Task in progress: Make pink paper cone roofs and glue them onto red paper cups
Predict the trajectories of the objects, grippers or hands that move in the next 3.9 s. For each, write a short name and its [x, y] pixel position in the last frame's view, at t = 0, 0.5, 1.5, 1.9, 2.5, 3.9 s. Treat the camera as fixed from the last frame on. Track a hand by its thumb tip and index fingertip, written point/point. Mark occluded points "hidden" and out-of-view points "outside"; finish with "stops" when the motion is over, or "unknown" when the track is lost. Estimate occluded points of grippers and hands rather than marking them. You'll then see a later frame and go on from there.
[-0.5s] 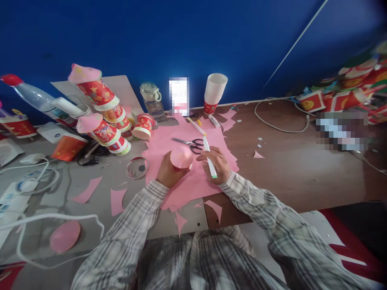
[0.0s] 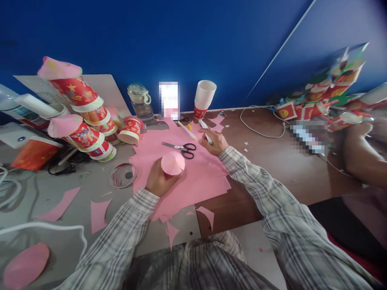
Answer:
white marker with green end: [207, 137] [189, 119] [202, 128] [209, 147] [203, 144] hidden
right hand: [199, 139]/[198, 132] [191, 127]/[184, 119] [196, 131]/[194, 124] [204, 146]/[199, 141] [199, 145]/[195, 140] [189, 143]/[188, 130]

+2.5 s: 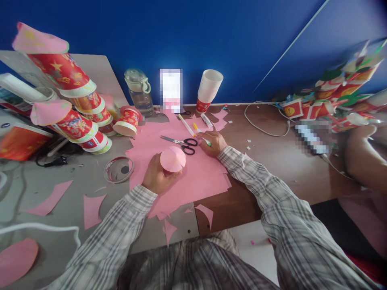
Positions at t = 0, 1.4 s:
right hand: [200, 140]/[196, 135] [190, 138]/[189, 124]

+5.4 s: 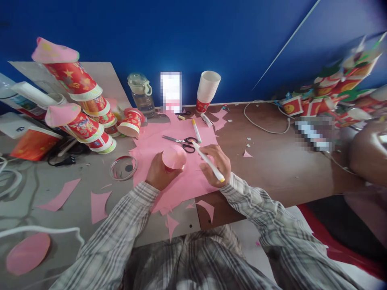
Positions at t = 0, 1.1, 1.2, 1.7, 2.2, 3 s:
white marker with yellow end: [209, 162] [190, 122] [189, 122] [189, 122] [186, 124] [186, 125]
right hand: [201, 165]/[198, 150] [191, 125]/[188, 121] [191, 125]/[188, 120] [190, 128]/[188, 120] [189, 132]/[186, 123] [192, 130]/[185, 118]

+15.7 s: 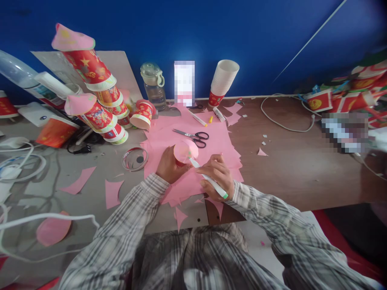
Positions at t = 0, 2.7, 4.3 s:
right hand: [200, 183]/[195, 171] [202, 180]/[197, 171] [207, 175]/[200, 166]

